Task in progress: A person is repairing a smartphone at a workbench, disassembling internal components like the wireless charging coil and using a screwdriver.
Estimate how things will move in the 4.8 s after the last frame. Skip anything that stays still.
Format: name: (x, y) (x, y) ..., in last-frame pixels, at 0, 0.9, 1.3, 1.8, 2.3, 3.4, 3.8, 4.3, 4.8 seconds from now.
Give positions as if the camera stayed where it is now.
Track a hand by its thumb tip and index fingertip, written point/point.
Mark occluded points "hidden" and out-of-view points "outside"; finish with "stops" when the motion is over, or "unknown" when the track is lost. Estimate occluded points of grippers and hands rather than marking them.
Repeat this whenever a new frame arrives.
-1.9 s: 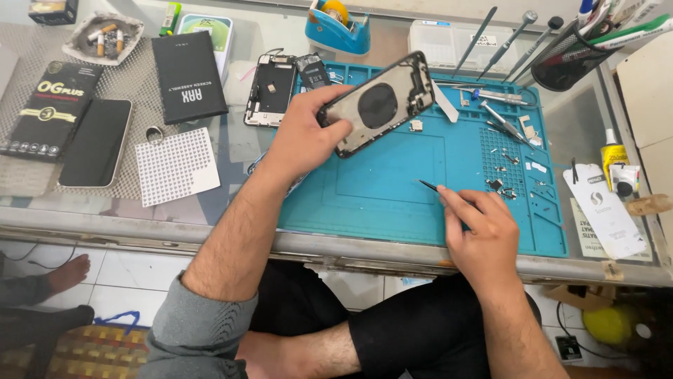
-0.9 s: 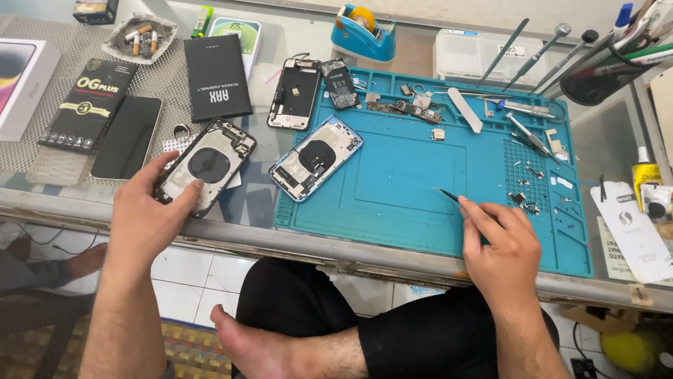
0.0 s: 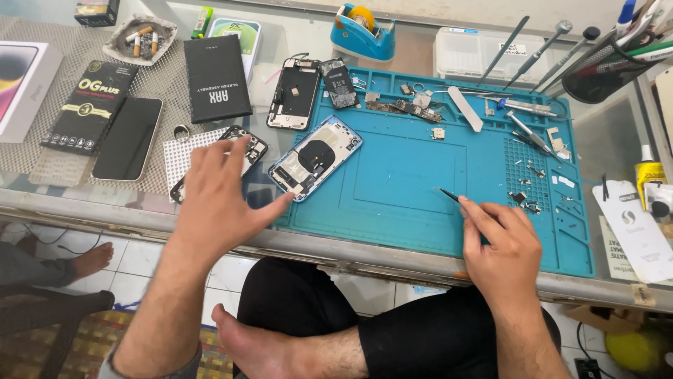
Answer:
black phone housing: (219, 165) (219, 165) (219, 165) (219, 165) (219, 165) (219, 165) (219, 165) (227, 160) (238, 161)
blue phone housing: (316, 158) (377, 143) (419, 163) (417, 167) (404, 172) stops
left hand: (292, 195)/(247, 139) (347, 179)/(365, 116) (380, 184)/(415, 140) (381, 194)/(410, 140) (385, 208)/(385, 155) (388, 209)/(379, 145) (227, 201)/(168, 156) (220, 198)/(193, 155) (221, 190)/(206, 155)

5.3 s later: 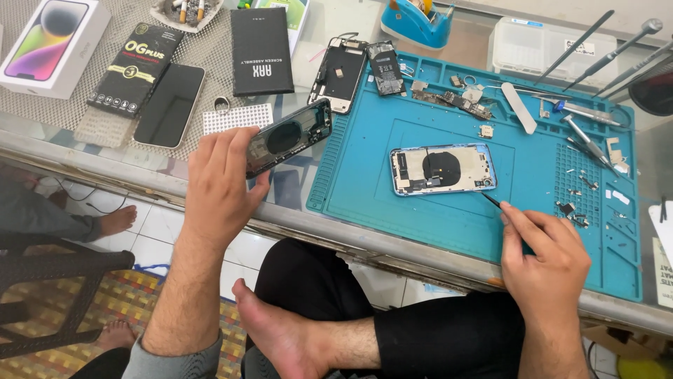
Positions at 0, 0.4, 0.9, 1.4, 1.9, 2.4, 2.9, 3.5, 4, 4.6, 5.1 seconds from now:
blue phone housing: (443, 169) (443, 169) (443, 169) (443, 169) (446, 171) (456, 169) (464, 169) stops
black pry tool: (505, 210) (505, 210) (507, 209) (511, 209) (515, 211) (511, 210) (491, 202) (487, 197) (485, 197) (482, 198) (476, 195)
left hand: (260, 165)/(254, 129) (261, 165)/(254, 129) (266, 174)/(245, 123) (289, 181)/(255, 116) (421, 201)/(405, 151) (418, 197)/(427, 138) (410, 186)/(439, 137) (424, 189)/(443, 137) (425, 187)/(444, 141) stops
right hand: (511, 213)/(504, 205) (511, 213)/(505, 205) (511, 215)/(505, 205) (513, 215)/(505, 205) (513, 216)/(507, 208) (511, 214)/(502, 209) (493, 207)/(477, 202) (484, 204)/(470, 199) (482, 205)/(467, 198) stops

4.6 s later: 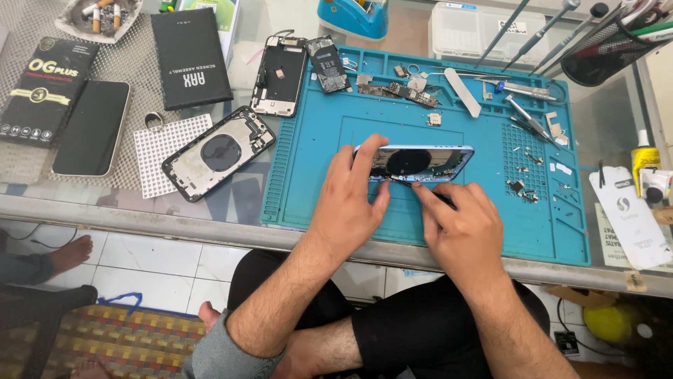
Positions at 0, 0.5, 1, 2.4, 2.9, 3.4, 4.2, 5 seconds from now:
black pry tool: (428, 191) (422, 188) (419, 187) (493, 206) (489, 211) (495, 219) stops
blue-capped screwdriver: (527, 91) (527, 91) (527, 91) (527, 91) (527, 91) (521, 88) (553, 60) (479, 190)
left hand: (380, 184)/(386, 137) (379, 182)/(384, 138) (378, 180)/(383, 137) (361, 184)/(383, 138) stops
right hand: (434, 197)/(417, 189) (433, 196)/(414, 189) (430, 192)/(414, 188) (493, 210)/(490, 195) (486, 209)/(487, 186) (526, 103)/(525, 101) (557, 72)/(552, 56) (457, 202)/(518, 166)

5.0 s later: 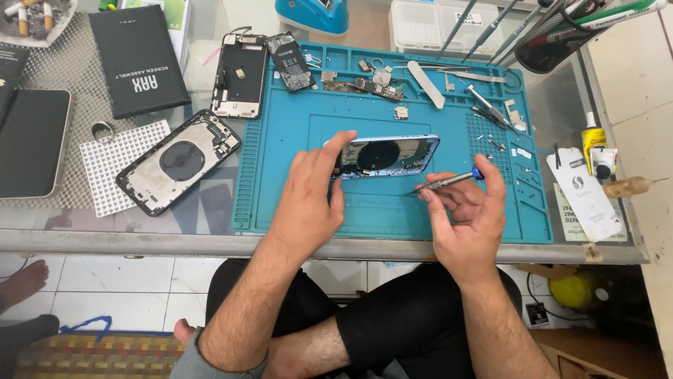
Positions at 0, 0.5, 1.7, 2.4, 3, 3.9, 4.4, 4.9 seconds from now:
blue-capped screwdriver: (447, 181) (443, 184) (442, 196) (444, 195) (420, 147) (389, 155) (403, 160) (395, 159)
left hand: (335, 181)/(353, 131) (334, 180)/(352, 130) (334, 180)/(350, 131) (332, 181)/(350, 131) (348, 172)/(351, 136) (345, 169)/(351, 134) stops
right hand: (428, 194)/(482, 155) (424, 197)/(473, 158) (422, 207)/(473, 169) (422, 207)/(478, 169) (398, 164)/(442, 113) (378, 166)/(402, 125) (388, 172)/(423, 131) (384, 170)/(412, 132)

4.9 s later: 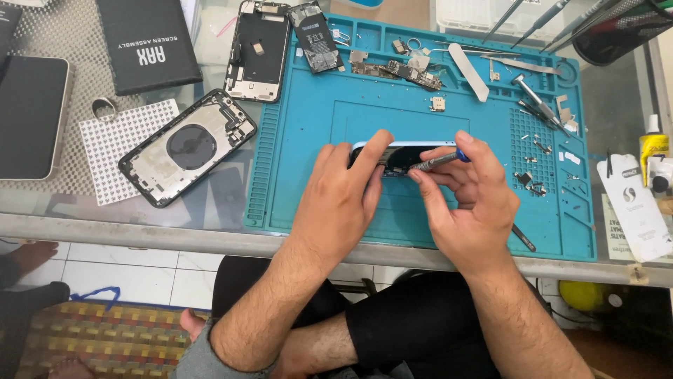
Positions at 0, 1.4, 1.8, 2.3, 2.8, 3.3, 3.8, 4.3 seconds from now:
blue-capped screwdriver: (434, 162) (426, 160) (424, 160) (475, 190) (464, 207) (464, 208) (444, 158) (428, 162)
right hand: (419, 174)/(462, 134) (416, 170)/(449, 132) (416, 170)/(446, 131) (456, 200)/(521, 164) (445, 215)/(499, 184) (446, 217)/(503, 184) (429, 169)/(471, 125) (417, 171)/(450, 133)

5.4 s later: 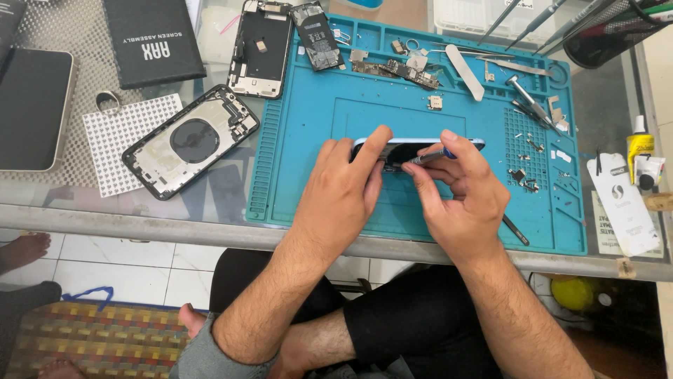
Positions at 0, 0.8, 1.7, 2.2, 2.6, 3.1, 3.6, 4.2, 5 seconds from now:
blue-capped screwdriver: (426, 158) (423, 159) (417, 153) (422, 147) (421, 152) (432, 163) (460, 186) (472, 184) (473, 185)
right hand: (417, 166)/(448, 133) (416, 167)/(444, 133) (419, 157)/(434, 123) (418, 143)/(429, 117) (415, 147)/(429, 126) (426, 162)/(451, 145) (433, 201)/(494, 160) (447, 197)/(509, 160) (444, 198)/(508, 162)

